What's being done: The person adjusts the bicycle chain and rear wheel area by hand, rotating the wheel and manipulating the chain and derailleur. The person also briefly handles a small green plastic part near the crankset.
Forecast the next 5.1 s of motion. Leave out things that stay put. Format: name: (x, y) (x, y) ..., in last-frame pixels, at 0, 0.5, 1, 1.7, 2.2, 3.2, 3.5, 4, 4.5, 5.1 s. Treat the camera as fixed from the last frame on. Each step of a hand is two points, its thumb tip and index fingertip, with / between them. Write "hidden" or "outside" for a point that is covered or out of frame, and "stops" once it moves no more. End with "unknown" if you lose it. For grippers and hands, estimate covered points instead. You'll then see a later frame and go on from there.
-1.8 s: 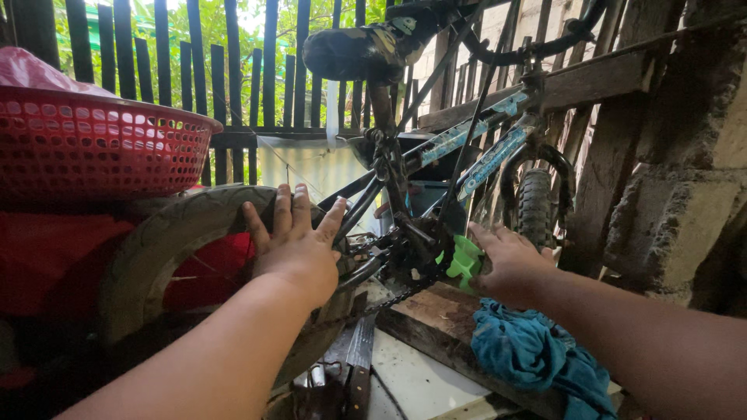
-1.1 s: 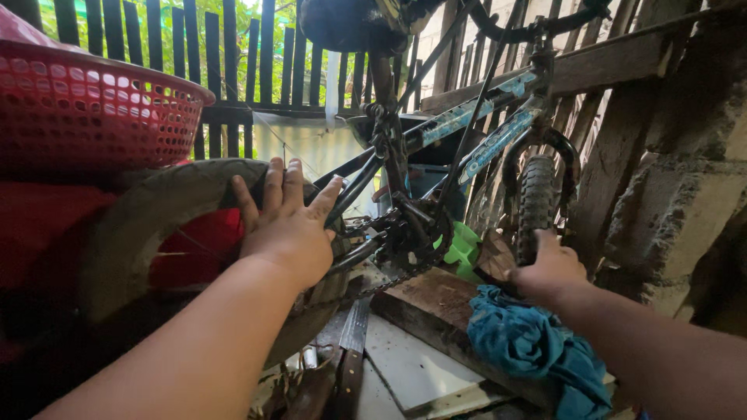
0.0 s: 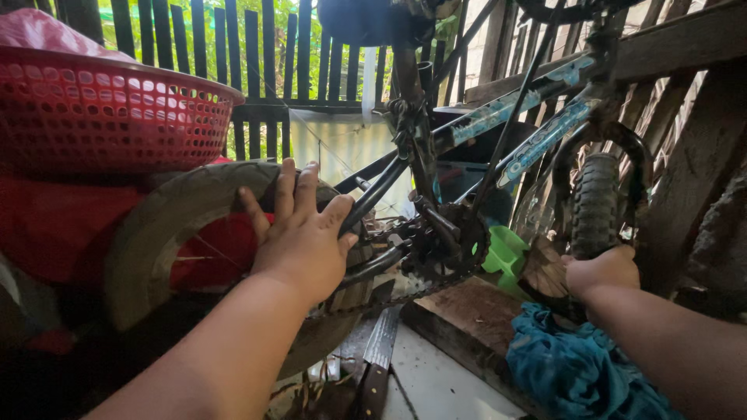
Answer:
teal cloth rag: (580, 367) (580, 367) (580, 367) (580, 367) (580, 367) (580, 367) (580, 367) (592, 400) (611, 371) (603, 376)
left hand: (351, 237)/(352, 204) (352, 241)/(349, 203) (358, 250)/(349, 196) (387, 265)/(372, 173) (436, 272)/(426, 159) (475, 295)/(451, 176) (460, 297)/(396, 198) (443, 316)/(392, 219) (411, 279)/(387, 229) (394, 269)/(384, 244)
right hand: (561, 257)/(621, 260) (568, 259)/(620, 263) (563, 262)/(622, 256) (566, 266)/(638, 233) (565, 268)/(607, 210) (573, 292)/(588, 230) (584, 308)/(596, 243) (550, 379)/(544, 356) (549, 253)/(538, 257) (532, 269)/(535, 264)

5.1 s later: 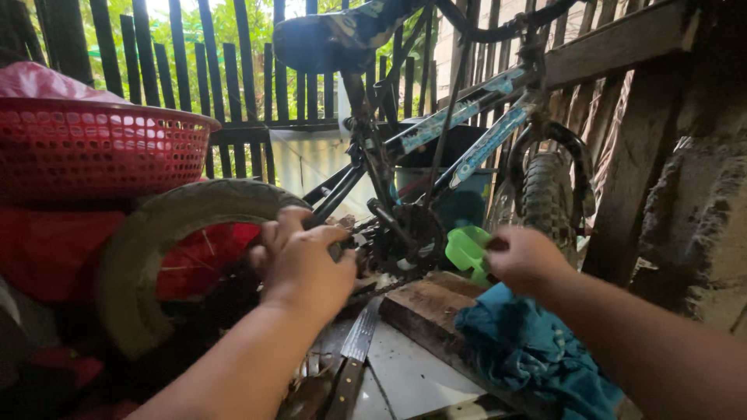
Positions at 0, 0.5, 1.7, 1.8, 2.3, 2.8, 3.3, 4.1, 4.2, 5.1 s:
left hand: (352, 260)/(344, 240) (342, 240)/(344, 229) (371, 152)/(352, 146) (371, 149)/(350, 143) (372, 151)/(343, 140) (369, 147)/(348, 143) (373, 146)/(345, 145) (366, 141)/(336, 141) (366, 142)/(335, 144) (367, 138)/(357, 129)
right hand: (483, 255)/(488, 251) (439, 212)/(436, 203) (442, 153)/(443, 146) (435, 143)/(436, 136) (372, 174)/(380, 165) (377, 177)/(379, 172) (363, 164)/(370, 164) (363, 160)/(374, 159) (368, 147)/(374, 155) (380, 101)/(384, 107)

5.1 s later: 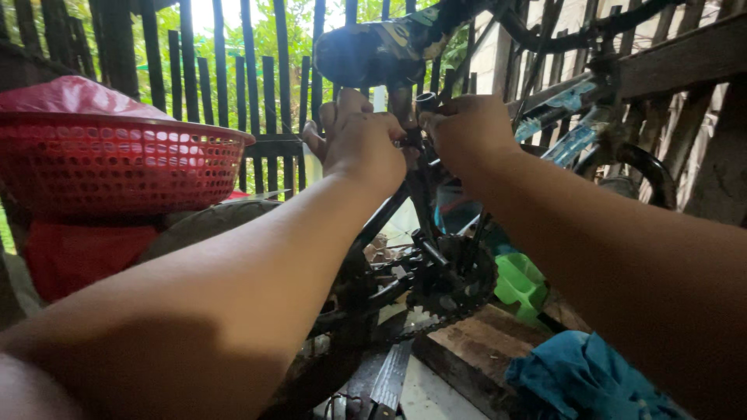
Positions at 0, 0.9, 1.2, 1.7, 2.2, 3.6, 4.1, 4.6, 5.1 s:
left hand: (413, 159)/(402, 149) (409, 196)/(387, 164) (400, 200)/(379, 169) (403, 172)/(383, 149) (408, 169)/(394, 139) (408, 163)/(401, 150) (404, 186)/(383, 187) (397, 173)/(390, 175) (385, 171)/(386, 167)
right hand: (430, 118)/(433, 124) (490, 184)/(489, 193) (499, 177)/(507, 170) (430, 196)/(424, 191) (411, 197)/(409, 198) (409, 194)/(406, 185) (423, 222)/(419, 213) (430, 225)/(418, 219) (433, 226)/(420, 219)

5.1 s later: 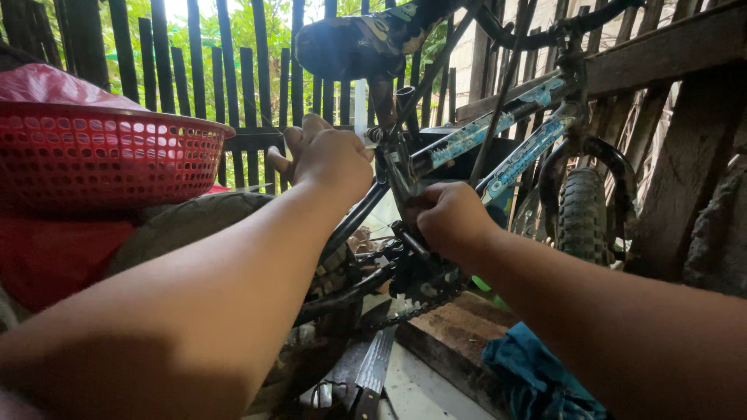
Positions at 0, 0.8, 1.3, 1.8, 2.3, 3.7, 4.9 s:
left hand: (366, 162)/(366, 158) (398, 154)/(364, 161) (396, 156)/(366, 164) (385, 186)/(377, 157) (377, 269)/(377, 243) (363, 282)/(354, 255) (404, 161)/(380, 150)
right hand: (413, 216)/(400, 209) (412, 217)/(396, 209) (402, 214)/(393, 209) (470, 201)/(460, 191) (449, 250)/(447, 251) (464, 261)/(457, 255) (416, 184)/(408, 184)

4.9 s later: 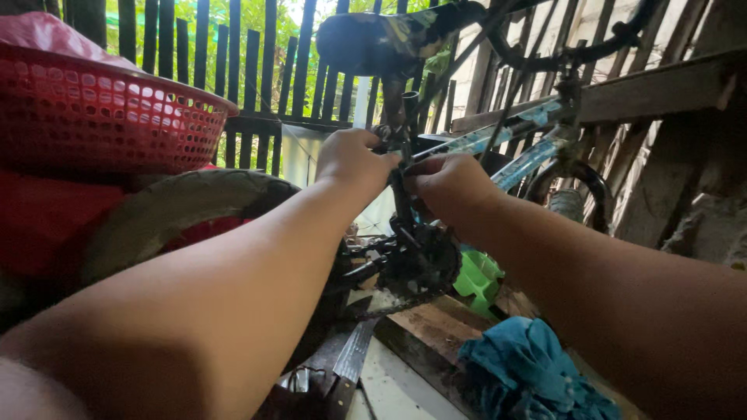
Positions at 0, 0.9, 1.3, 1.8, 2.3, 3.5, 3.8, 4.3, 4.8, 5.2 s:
left hand: (396, 158)/(375, 145) (397, 151)/(380, 153) (396, 147)/(381, 146) (390, 145)/(381, 144) (395, 149)/(381, 144) (368, 184)/(355, 164) (389, 180)/(378, 181) (388, 166)/(377, 176) (381, 168)/(375, 178) (374, 224)/(376, 200)
right hand: (405, 181)/(398, 180) (390, 178)/(388, 173) (394, 174)/(396, 175) (394, 173)/(391, 173) (389, 182)/(391, 179) (435, 216)/(430, 205) (417, 225)/(405, 216) (405, 214)/(396, 211) (422, 216)/(412, 210) (453, 249)/(450, 241)

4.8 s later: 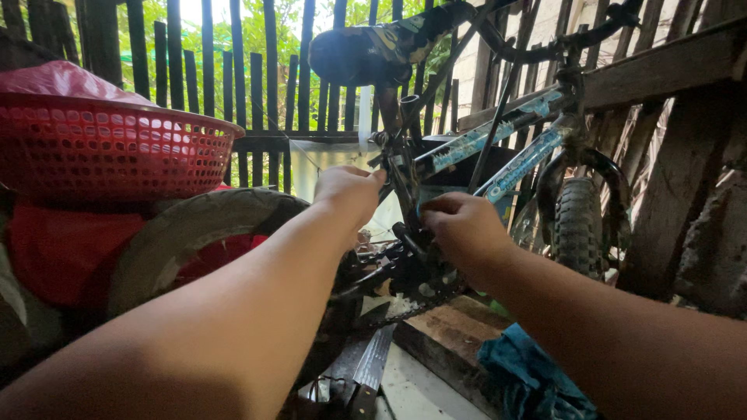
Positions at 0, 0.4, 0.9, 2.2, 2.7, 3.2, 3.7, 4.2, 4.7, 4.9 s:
left hand: (382, 174)/(378, 184) (379, 229)/(379, 205) (381, 257)/(383, 230) (335, 238)/(324, 226) (340, 236)/(332, 226) (387, 160)/(367, 149) (402, 156)/(379, 155) (395, 152)/(380, 158) (387, 184)/(371, 172) (381, 206)/(370, 194)
right hand: (427, 217)/(416, 212) (461, 247)/(458, 240) (461, 253)/(459, 240) (421, 212)/(416, 203) (402, 174)/(397, 172) (402, 190)/(408, 188) (398, 200)/(404, 202) (406, 206)/(397, 200) stops

